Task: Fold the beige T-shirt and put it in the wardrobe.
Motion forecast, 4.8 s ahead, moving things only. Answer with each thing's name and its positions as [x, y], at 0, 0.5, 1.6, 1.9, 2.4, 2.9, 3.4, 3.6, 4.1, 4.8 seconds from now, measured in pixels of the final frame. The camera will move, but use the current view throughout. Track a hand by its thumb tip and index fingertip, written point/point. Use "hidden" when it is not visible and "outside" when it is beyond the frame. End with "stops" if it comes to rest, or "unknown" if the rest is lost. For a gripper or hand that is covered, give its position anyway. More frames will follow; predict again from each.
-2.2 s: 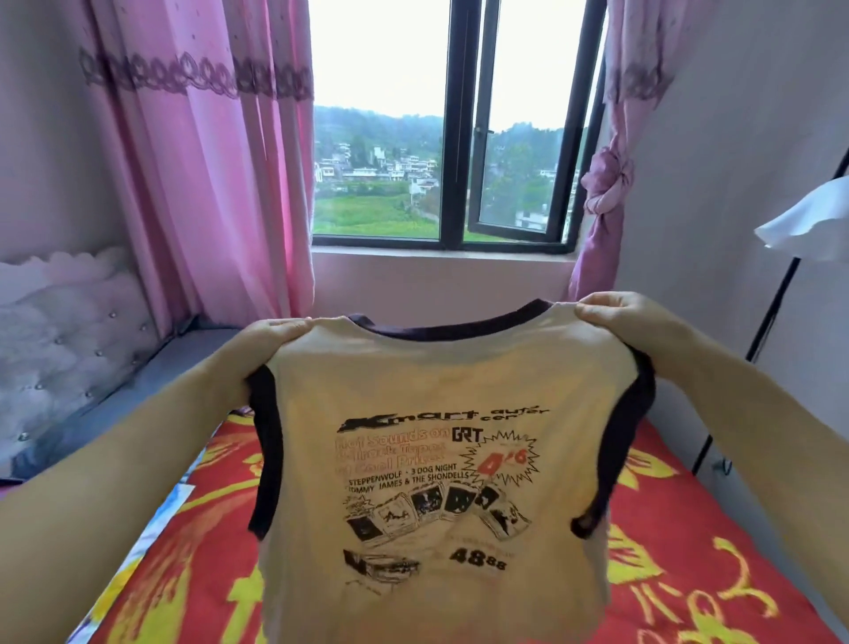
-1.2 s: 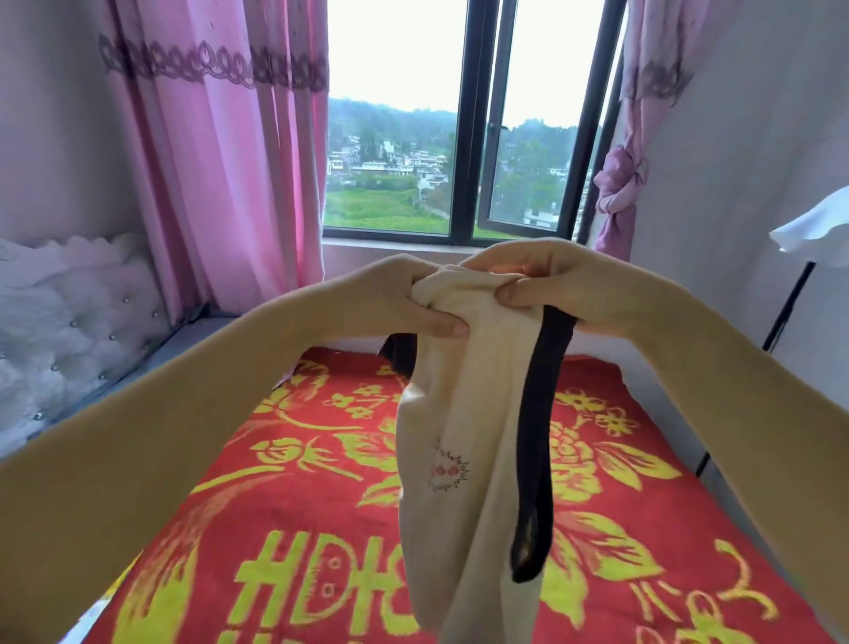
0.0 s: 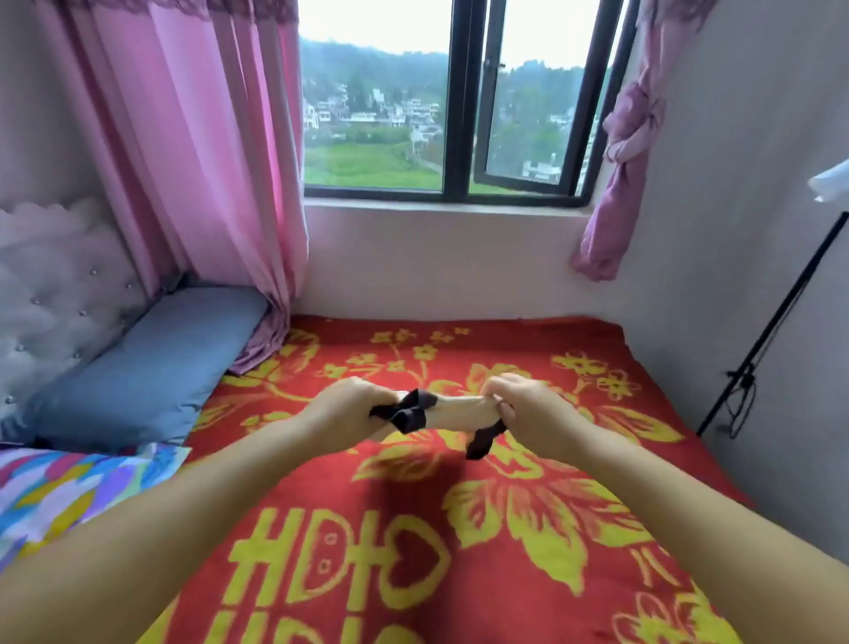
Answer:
beige sleeveless T-shirt with dark trim: [448, 414] outside [423, 630] [433, 624] [445, 642] [438, 633] [433, 643] stops
left hand: [384, 414]/[383, 418] outside outside/[454, 635] outside/[485, 642] [439, 579]/[445, 567] [394, 480]/[391, 478] [408, 511]/[399, 482] [418, 619]/[411, 599] outside outside
right hand: [510, 397]/[490, 396] outside [437, 483]/[438, 487] [465, 467]/[466, 470] [479, 491]/[481, 500] [486, 478]/[485, 489] [461, 505]/[474, 482] [448, 610]/[446, 579] outside outside

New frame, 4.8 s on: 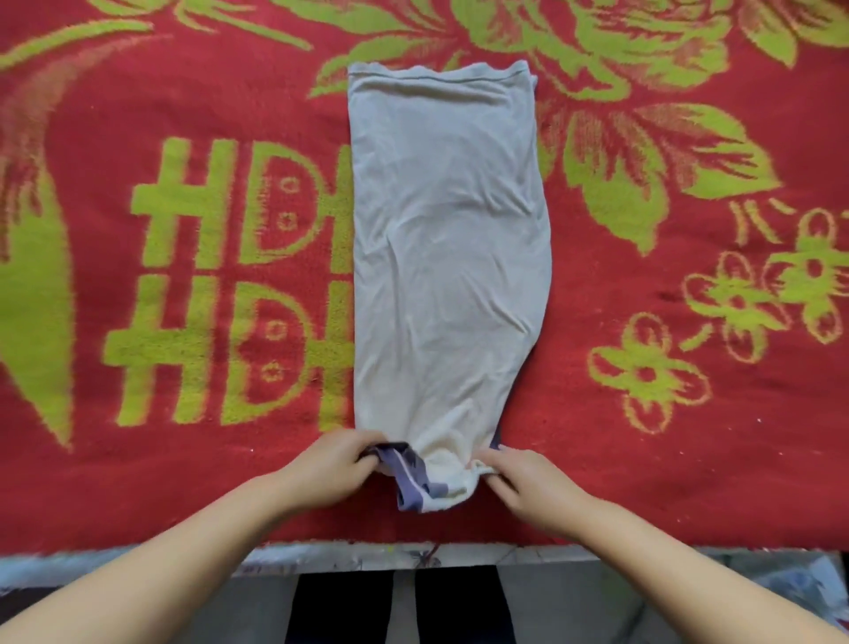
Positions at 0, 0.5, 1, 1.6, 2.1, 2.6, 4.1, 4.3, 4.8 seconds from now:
beige sleeveless T-shirt with dark trim: [448, 289] [447, 229] [449, 231] [450, 299] [443, 270] [441, 270] [437, 286] stops
left hand: [377, 447]/[397, 452] [426, 301]/[421, 266] [380, 380]/[394, 342] [368, 405]/[373, 416] [433, 319]/[418, 280] [369, 380]/[392, 335] [407, 282]/[394, 247] [382, 320]/[371, 290] [387, 337]/[405, 307]
right hand: [484, 472]/[470, 469] [450, 285]/[450, 256] [482, 397]/[457, 334] [523, 402]/[508, 404] [451, 320]/[447, 282] [512, 355]/[486, 307] [460, 258]/[464, 219] [471, 296]/[472, 257] [478, 331]/[462, 278]

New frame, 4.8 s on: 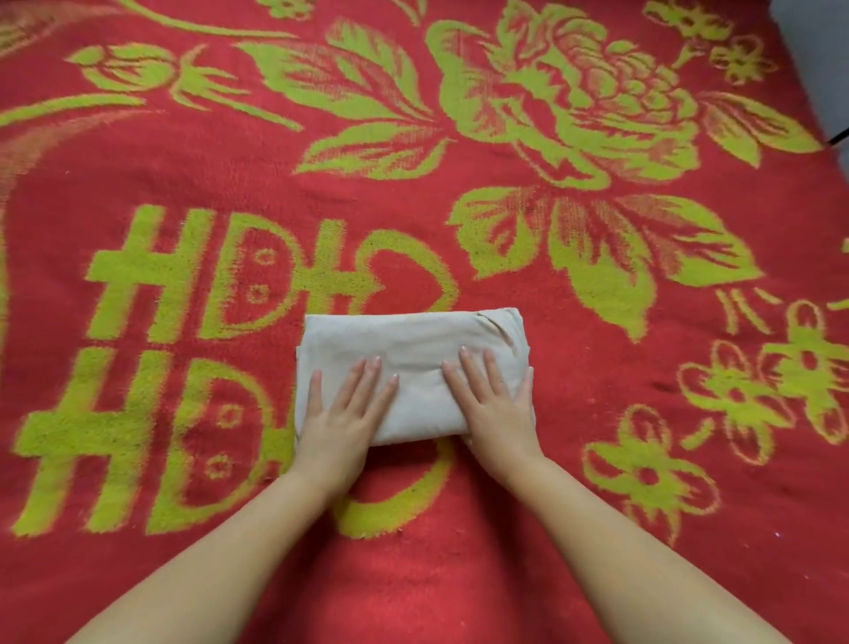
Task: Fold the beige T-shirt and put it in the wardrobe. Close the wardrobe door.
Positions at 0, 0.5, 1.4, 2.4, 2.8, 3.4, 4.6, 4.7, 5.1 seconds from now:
beige sleeveless T-shirt with dark trim: [414, 376] [412, 324] hidden hidden hidden hidden hidden hidden hidden
left hand: [358, 430]/[381, 392] [304, 335]/[375, 285] unknown
right hand: [461, 422]/[444, 363] [510, 331]/[455, 285] unknown

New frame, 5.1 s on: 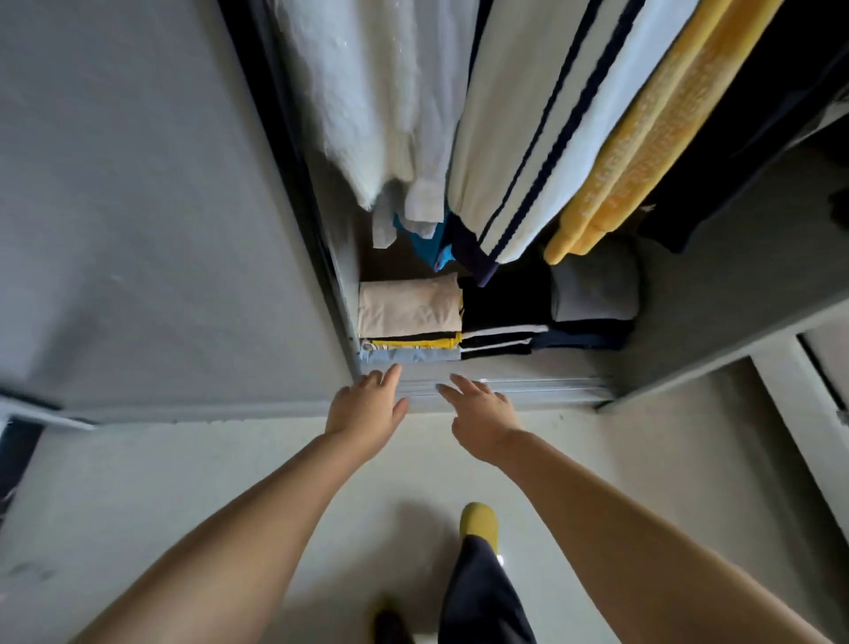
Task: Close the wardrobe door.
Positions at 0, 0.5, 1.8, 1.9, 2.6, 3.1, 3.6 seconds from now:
grey sliding wardrobe door with white band: [153, 226] [153, 226] hidden hidden hidden hidden outside
left hand: [407, 391]/[397, 362] [213, 195]/[187, 128] outside outside unknown
right hand: [463, 416]/[438, 377] [303, 129]/[234, 64] unknown

